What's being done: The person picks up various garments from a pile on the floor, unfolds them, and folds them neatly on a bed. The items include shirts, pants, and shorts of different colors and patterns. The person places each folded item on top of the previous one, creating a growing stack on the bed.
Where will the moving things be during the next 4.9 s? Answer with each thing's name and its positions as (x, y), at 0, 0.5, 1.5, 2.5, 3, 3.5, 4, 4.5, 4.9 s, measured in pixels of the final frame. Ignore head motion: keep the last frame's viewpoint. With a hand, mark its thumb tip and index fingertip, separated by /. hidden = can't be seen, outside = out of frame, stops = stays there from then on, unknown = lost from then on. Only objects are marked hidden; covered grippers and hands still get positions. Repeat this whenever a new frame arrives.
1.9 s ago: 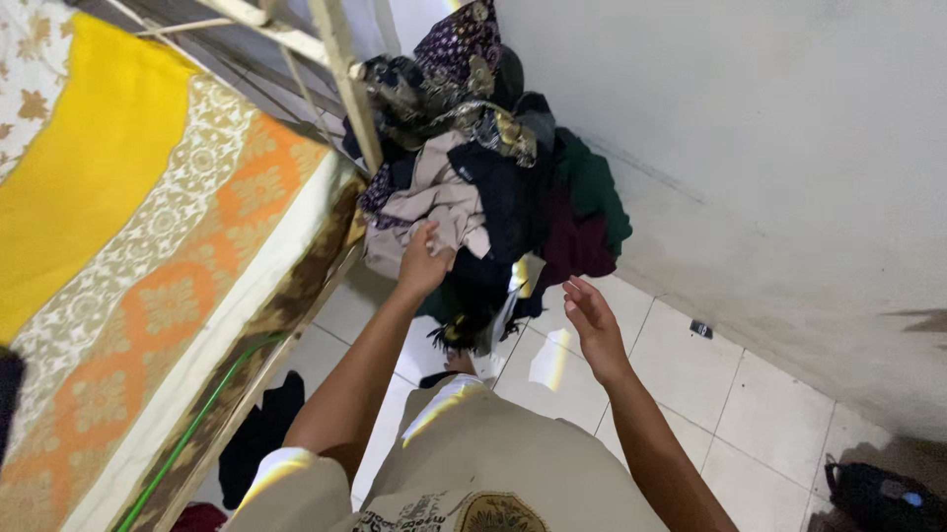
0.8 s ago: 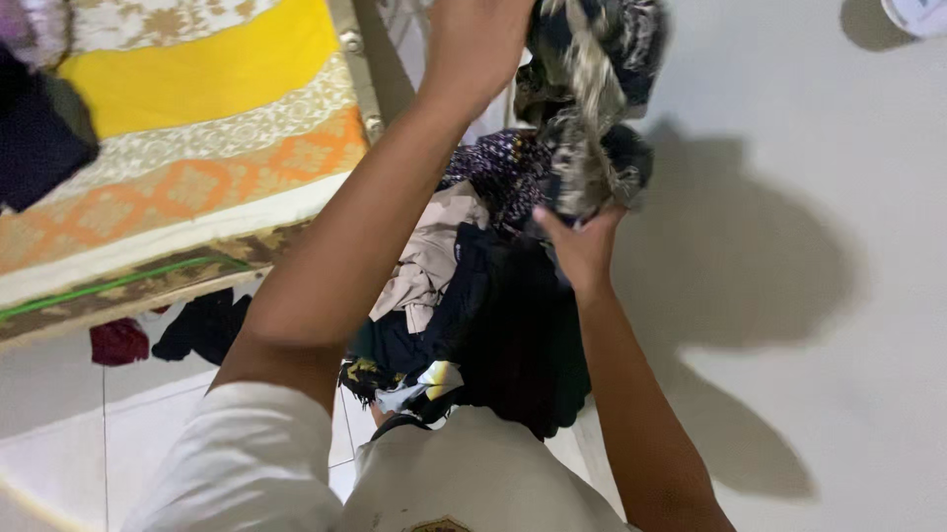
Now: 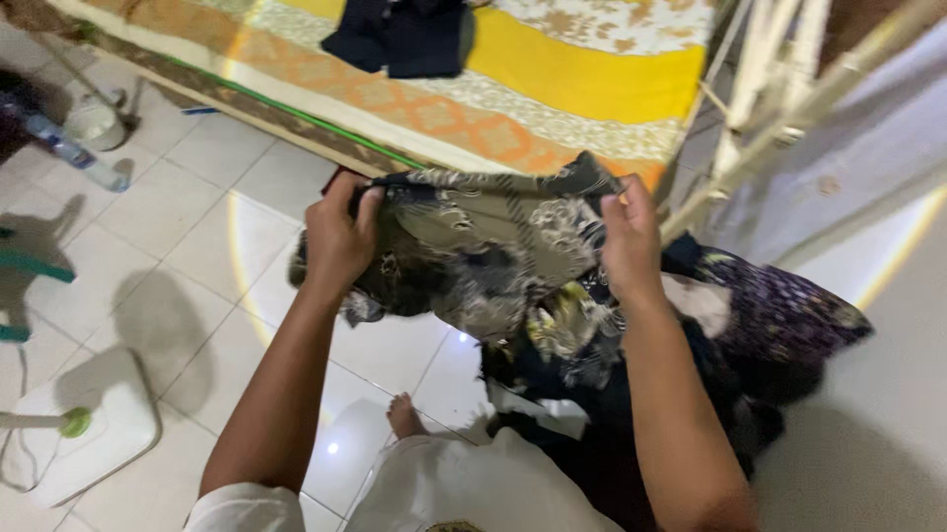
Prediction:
olive and black batik shirt: (481, 251) (421, 190) (352, 92) (430, 10) outside (452, 46) (473, 33) stops
left hand: (380, 187)/(368, 182) (250, 222)/(259, 211) (232, 40)/(238, 33) outside outside (395, 14)/(402, 5) (425, 61)/(434, 55) (486, 127)/(501, 127) (504, 243)/(523, 244)
right hand: (608, 195)/(603, 183) (423, 33)/(437, 21) outside outside outside (431, 52)/(435, 48) (456, 108)/(470, 110) (464, 199)/(493, 208) (443, 308)/(474, 327)

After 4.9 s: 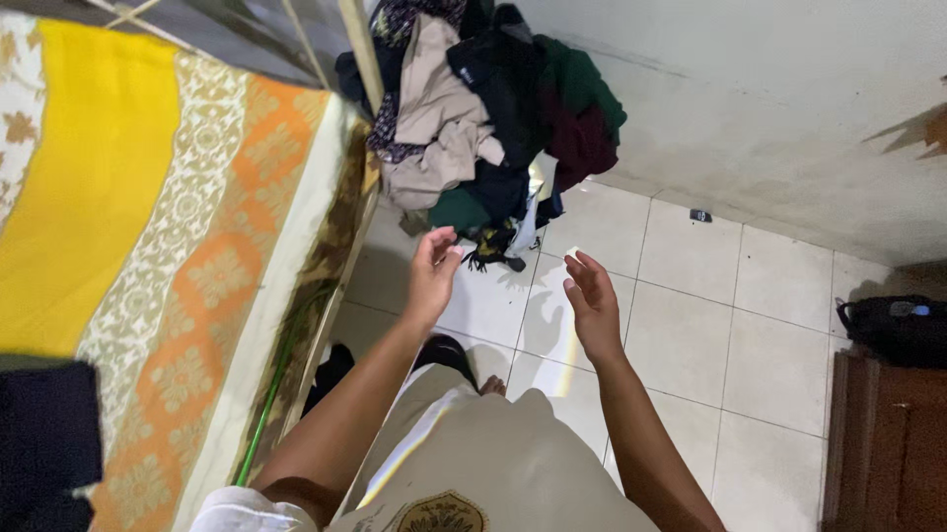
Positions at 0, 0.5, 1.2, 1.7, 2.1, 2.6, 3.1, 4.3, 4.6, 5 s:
black shorts with logo label: (500, 89) (500, 89) (578, 89) (532, 142) (496, 232) (477, 410) (412, 493) (81, 498) outside outside
left hand: (456, 251)/(450, 234) (498, 136)/(488, 123) (602, 35)/(588, 52) (594, 72)/(571, 20) (578, 253)/(532, 236) outside outside outside outside outside
right hand: (566, 284)/(573, 255) (626, 204)/(622, 189) (637, 84)/(644, 58) (581, 80)/(561, 73) (564, 169)/(548, 161) (536, 438)/(514, 432) outside outside outside outside

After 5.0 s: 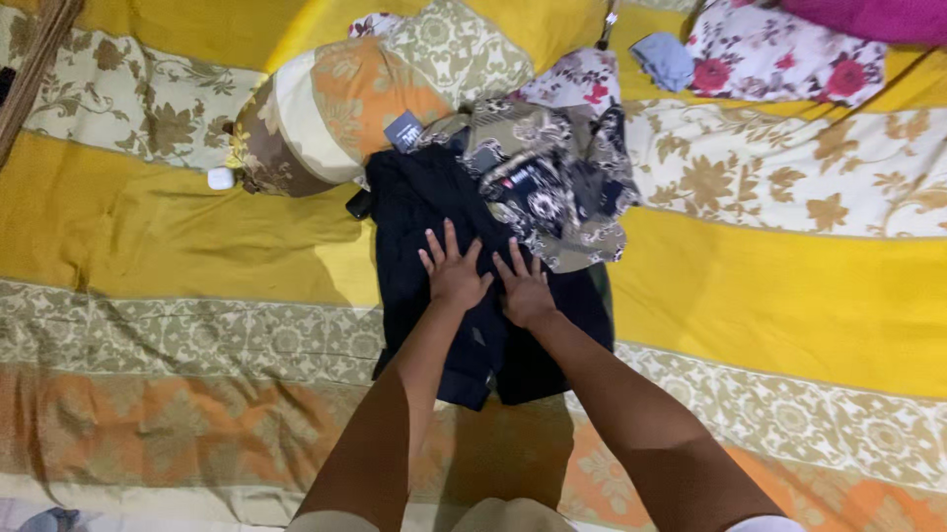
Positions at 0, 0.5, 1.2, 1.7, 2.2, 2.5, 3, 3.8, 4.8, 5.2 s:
black shorts with logo label: (436, 259) (447, 251) (450, 280) stops
beige button shirt: outside outside outside outside outside outside outside outside outside (616, 496)
left hand: (491, 277)/(479, 235) (496, 314)/(484, 270) outside/(732, 494) outside outside outside outside outside outside outside
right hand: (500, 294)/(494, 252) (533, 343)/(526, 312) outside outside outside outside outside outside outside outside

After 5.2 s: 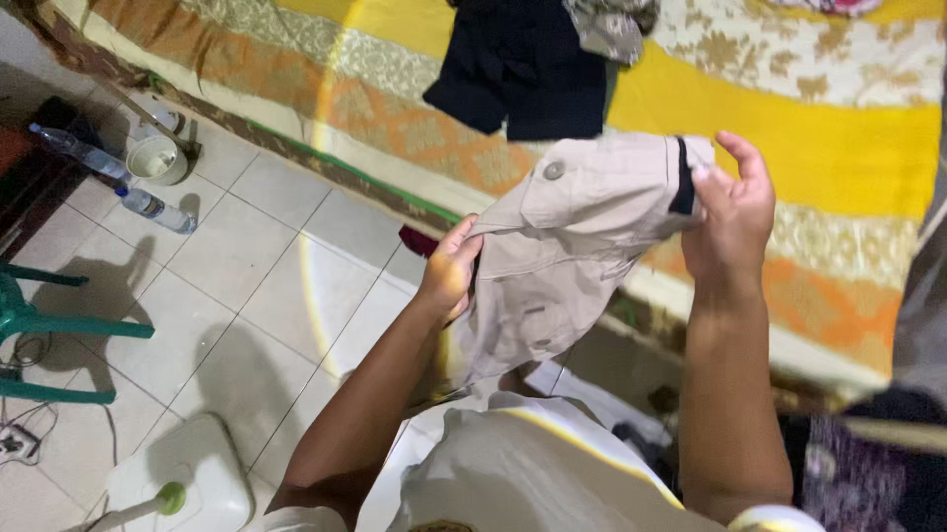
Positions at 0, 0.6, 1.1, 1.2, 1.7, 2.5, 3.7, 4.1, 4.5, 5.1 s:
beige button shirt: (555, 251) (535, 156) outside (579, 7) (575, 48) (568, 55) stops
left hand: (482, 237)/(494, 216) (484, 78)/(489, 71) outside outside (539, 24)/outside (539, 160)/(544, 149) (822, 488)/(858, 481) outside outside outside
right hand: (697, 177)/(718, 141) (578, 126)/(595, 112) outside outside (548, 52)/(565, 16) (548, 164)/(555, 161) outside outside outside outside

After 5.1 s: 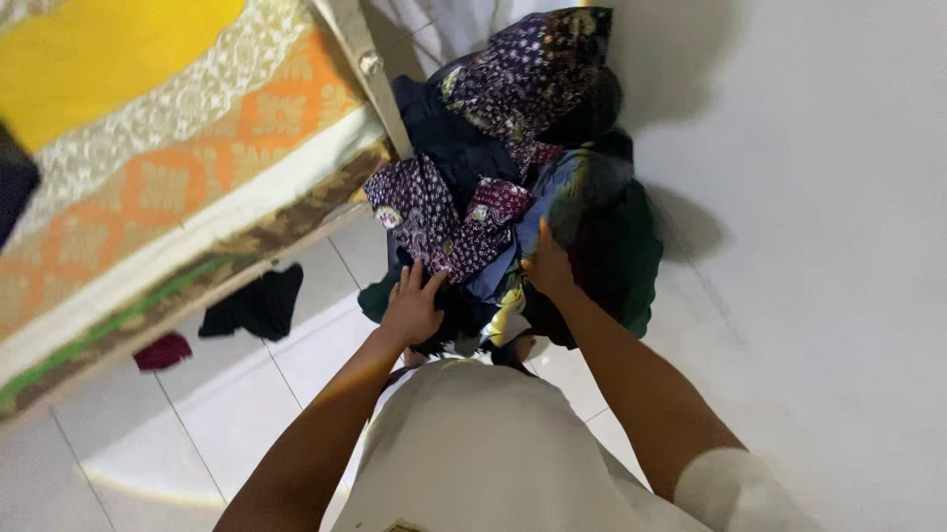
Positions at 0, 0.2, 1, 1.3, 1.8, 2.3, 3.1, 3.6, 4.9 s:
blue-gray garment: (559, 207) (551, 202) (812, 216) (561, 456) (427, 329) (311, 443) (72, 352) outside outside
left hand: (441, 313)/(445, 268) (448, 325)/(440, 279) (533, 212)/(533, 194) (415, 258)/(438, 212) (298, 357)/(355, 313) outside/(164, 530) outside outside outside
right hand: (524, 260)/(540, 225) (532, 226)/(536, 227) outside (887, 141)/(869, 123) (501, 278)/(479, 267) (374, 280)/(358, 277) (148, 130)/(126, 133) outside outside

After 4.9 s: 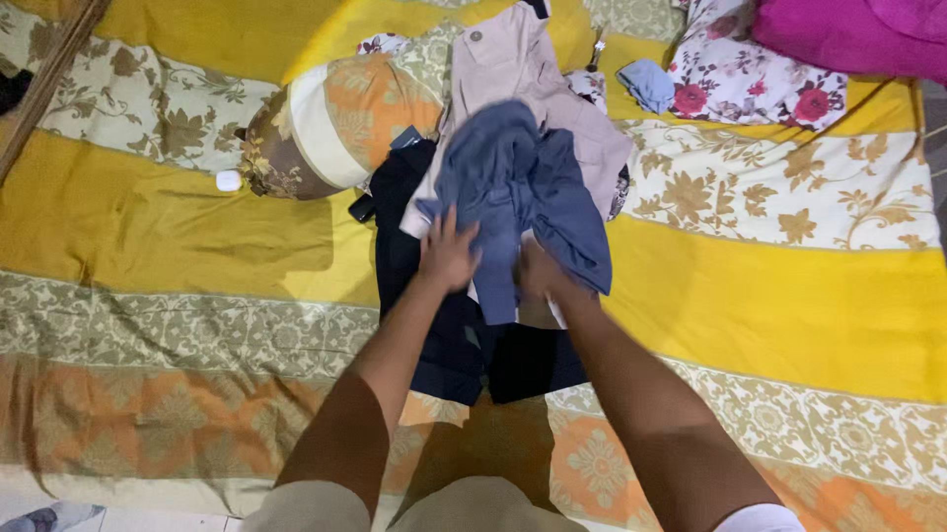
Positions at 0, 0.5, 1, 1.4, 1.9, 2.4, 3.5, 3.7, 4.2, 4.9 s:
left hand: (481, 248)/(478, 205) (475, 330)/(449, 287) (616, 374)/(600, 321) outside/(756, 509) outside outside outside outside unknown
right hand: (524, 265)/(528, 226) (530, 317)/(547, 284) (731, 465)/(786, 442) outside outside outside outside outside outside outside

